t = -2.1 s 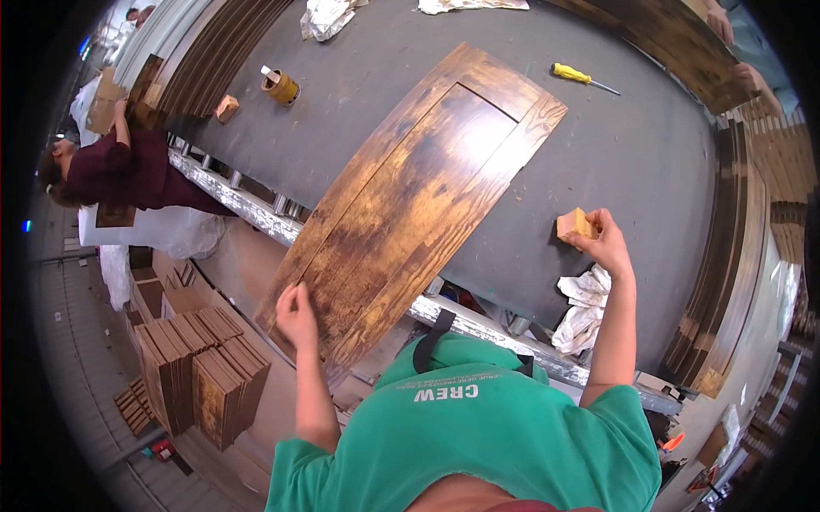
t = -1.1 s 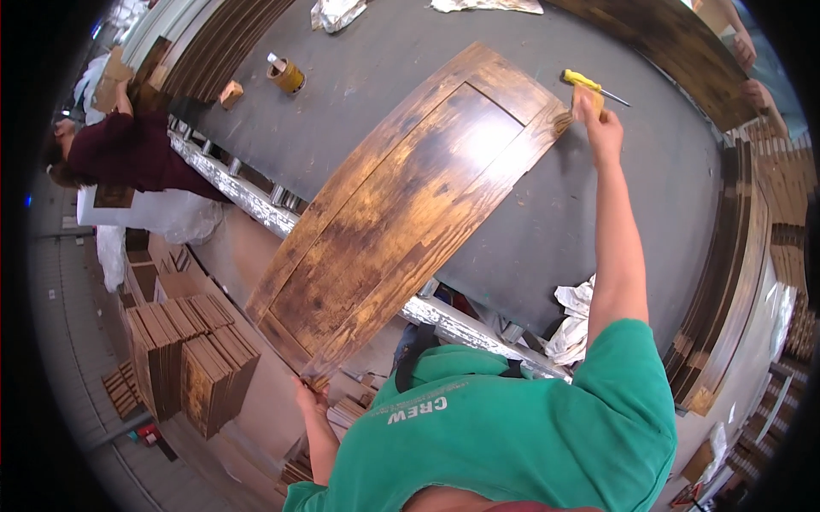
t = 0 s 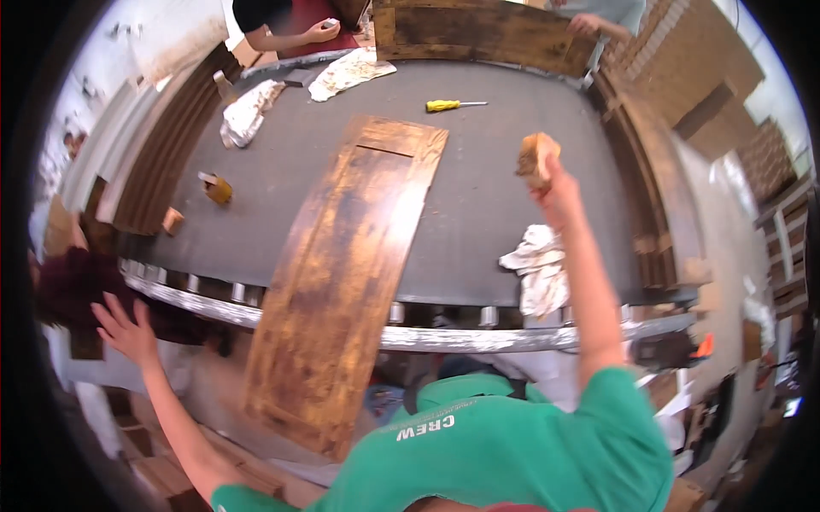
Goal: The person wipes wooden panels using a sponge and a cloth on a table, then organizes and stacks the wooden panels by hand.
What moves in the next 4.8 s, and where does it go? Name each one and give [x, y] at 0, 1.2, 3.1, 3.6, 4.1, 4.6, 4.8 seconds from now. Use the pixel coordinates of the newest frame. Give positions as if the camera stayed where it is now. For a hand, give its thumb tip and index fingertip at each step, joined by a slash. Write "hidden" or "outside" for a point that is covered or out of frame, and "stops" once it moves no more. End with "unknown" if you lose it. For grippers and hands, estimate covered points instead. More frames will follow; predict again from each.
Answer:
yellow sponge block: [537, 157] hidden hidden hidden [680, 90] [462, 121] [466, 122]
left hand: [135, 300]/[109, 292] [141, 379]/[115, 352] unknown

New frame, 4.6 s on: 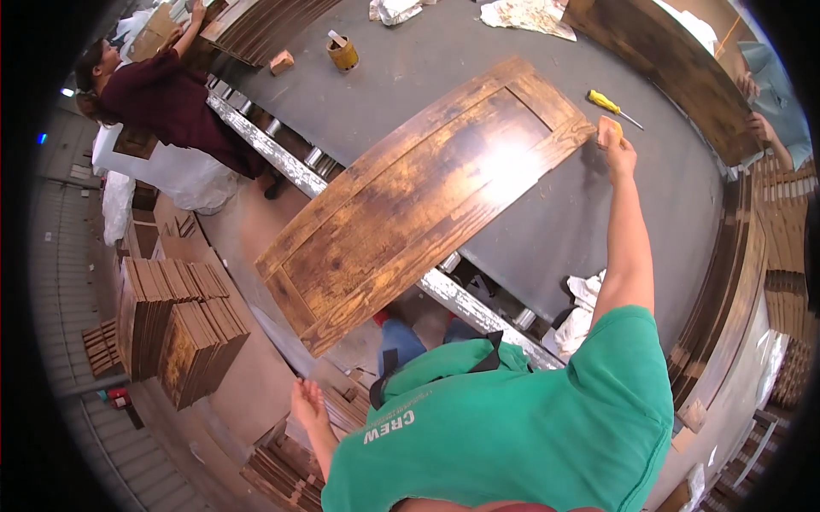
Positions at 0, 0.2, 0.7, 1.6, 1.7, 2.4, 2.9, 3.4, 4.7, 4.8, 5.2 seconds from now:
yellow sponge block: [609, 132] [612, 135] [612, 143] [602, 135] [599, 133] [548, 169] [472, 231] [351, 323] [310, 359] [312, 364] [331, 367]
left hand: [291, 386]/[297, 381] [314, 382]/[322, 383] [329, 387]/[338, 389] [312, 388]/[326, 388] [298, 383]/[313, 379] [288, 362]/[305, 354] [294, 347]/[316, 338] [239, 368]/[256, 360] [277, 363]/[298, 360] [277, 365]/[298, 361] [286, 350]/[305, 349]
right hand: [607, 130]/[614, 139] [610, 131]/[616, 139] [615, 141]/[615, 142] [602, 135]/[612, 134] [597, 133]/[610, 129] [544, 172]/[562, 159] [469, 240]/[487, 219] [354, 332]/[358, 316] [321, 373]/[311, 358] [321, 376]/[312, 361] [338, 375]/[336, 360]

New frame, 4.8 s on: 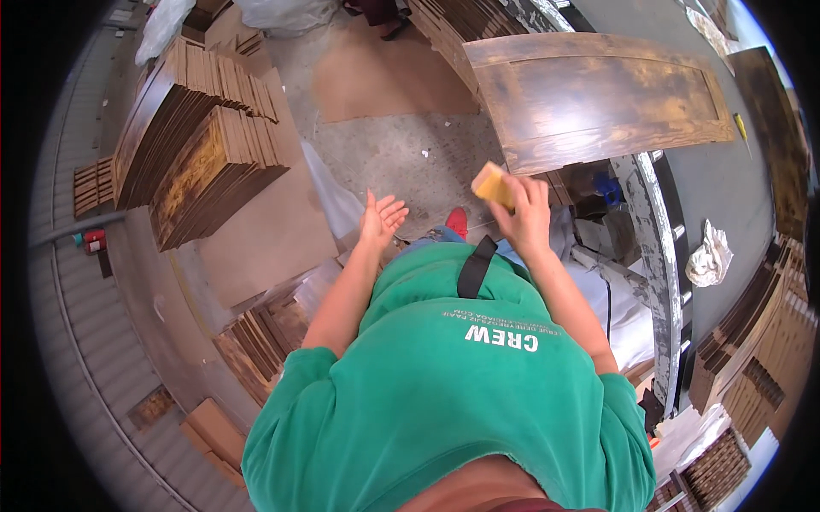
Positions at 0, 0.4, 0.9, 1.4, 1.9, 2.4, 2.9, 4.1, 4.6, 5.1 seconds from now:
yellow sponge block: [495, 186] [516, 198] [603, 172] [560, 163] [528, 119] [516, 122] [520, 125] [507, 76] [477, 56] [435, 113]
left hand: [369, 191]/[393, 197] [402, 171]/[420, 182] [480, 149]/[492, 168] [495, 143]/[507, 163] [443, 149]/[460, 160] [501, 188]/[507, 175] [501, 192]/[506, 175] [496, 187]/[498, 173] [494, 188]/[495, 174] [497, 191]/[501, 180]
right hand: [493, 207]/[506, 180] [517, 212]/[538, 190] [585, 178]/[612, 172] [564, 179]/[590, 165] [525, 136]/[543, 114] [510, 136]/[533, 118] [526, 136]/[548, 120] [502, 86]/[525, 70] [476, 73]/[486, 50] [441, 132]/[447, 104]

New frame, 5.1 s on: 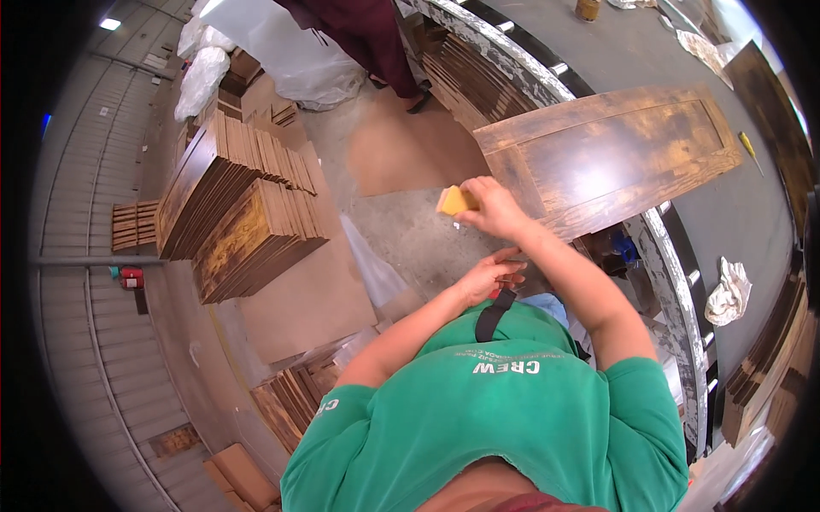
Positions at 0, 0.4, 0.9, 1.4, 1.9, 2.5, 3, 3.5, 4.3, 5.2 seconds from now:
long brown wooden panel: [621, 156] [621, 156] [619, 163] [642, 167] [696, 159] [710, 132] [685, 129] [695, 112] [695, 92] [663, 78]
yellow sponge block: [456, 201] [488, 166] [551, 157] [673, 261] [696, 243] [688, 179] [686, 112] [666, 103] [740, 52] [725, 79]
left hand: [516, 268]/[521, 256] [509, 257]/[514, 249] [527, 253]/[532, 253] [567, 228]/[564, 252] [627, 193]/[635, 244] [578, 171]/[591, 212] [539, 171]/[563, 202] [515, 156]/[557, 191] [466, 172]/[532, 203] [427, 174]/[500, 195]
right hand: [463, 218]/[466, 191] [488, 182]/[498, 158] [554, 166]/[566, 157] [679, 274]/[673, 264] [684, 261]/[706, 245] [674, 203]/[715, 189] [684, 135]/[713, 119] [672, 125]/[699, 101] [740, 54]/[748, 56] [729, 87]/[726, 86]

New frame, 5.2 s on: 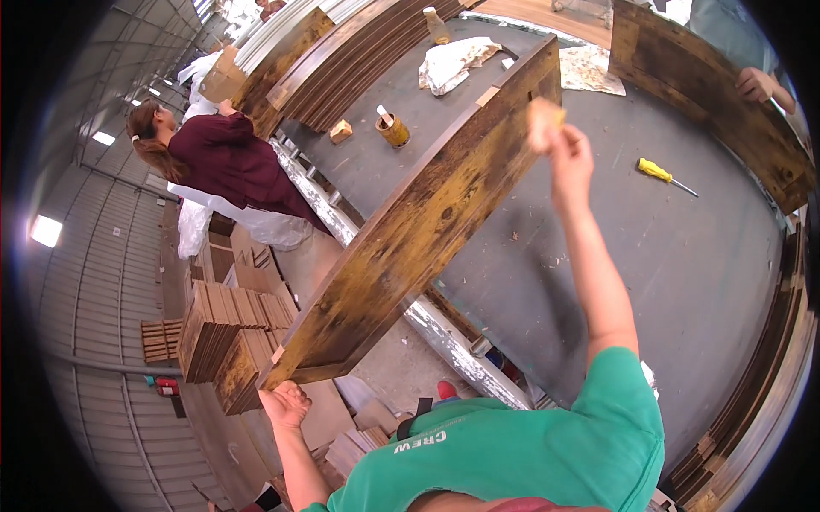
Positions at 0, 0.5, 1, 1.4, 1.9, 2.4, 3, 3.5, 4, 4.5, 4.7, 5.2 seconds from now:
long brown wooden panel: [416, 220] [418, 220] [419, 219] [420, 221] [411, 224] [404, 238] [404, 257] [391, 272] [395, 268] [399, 251] [396, 254] [402, 249]
yellow sponge block: [545, 124] [566, 65] [549, 76] [557, 73] [419, 231] [482, 141] [313, 372] [368, 358] [559, 252] [581, 268] stops
right hand: [550, 134]/[557, 129] [558, 65]/[578, 73] [543, 75]/[565, 88] [551, 72]/[571, 87] [429, 231]/[453, 219] [485, 142]/[509, 145] [333, 379]/[333, 361] [393, 360]/[383, 345] [562, 247]/[581, 231] [478, 208]/[482, 200] [470, 174]/[471, 171] [488, 119]/[490, 122]

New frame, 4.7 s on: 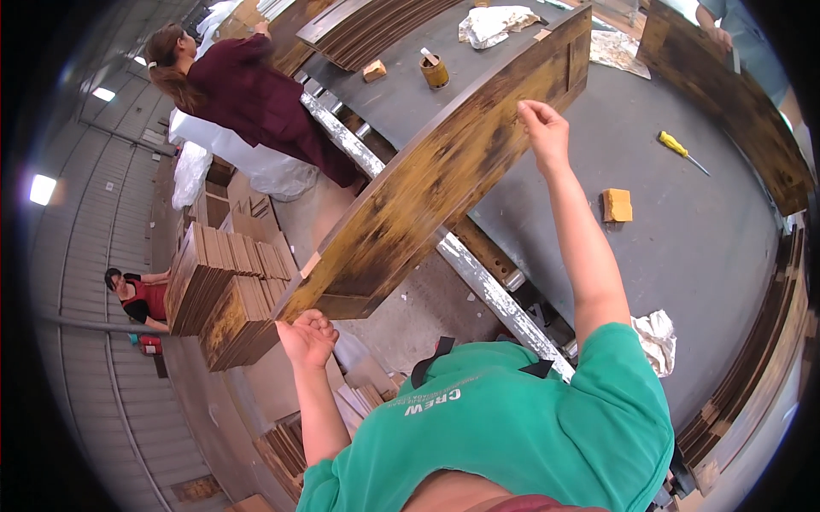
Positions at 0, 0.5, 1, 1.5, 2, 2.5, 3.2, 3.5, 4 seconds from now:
long brown wooden panel: [436, 177] [441, 175] [438, 166] [451, 155] [447, 160] [452, 155] stops
left hand: [274, 314]/[316, 314] [272, 319]/[313, 317] [272, 321]/[317, 323] [260, 330]/[302, 342] [387, 200]/[353, 206] [390, 199]/[355, 206] [393, 199]/[356, 209] [392, 205]/[360, 206] [384, 210]/[366, 199]
right hand: [523, 105]/[522, 105] [540, 65]/[539, 69] [536, 63]/[536, 69] [549, 41]/[554, 38] [533, 53]/[521, 27] [535, 53]/[523, 30] [543, 50]/[528, 30] [550, 40]/[531, 27] [609, 199]/[625, 181]

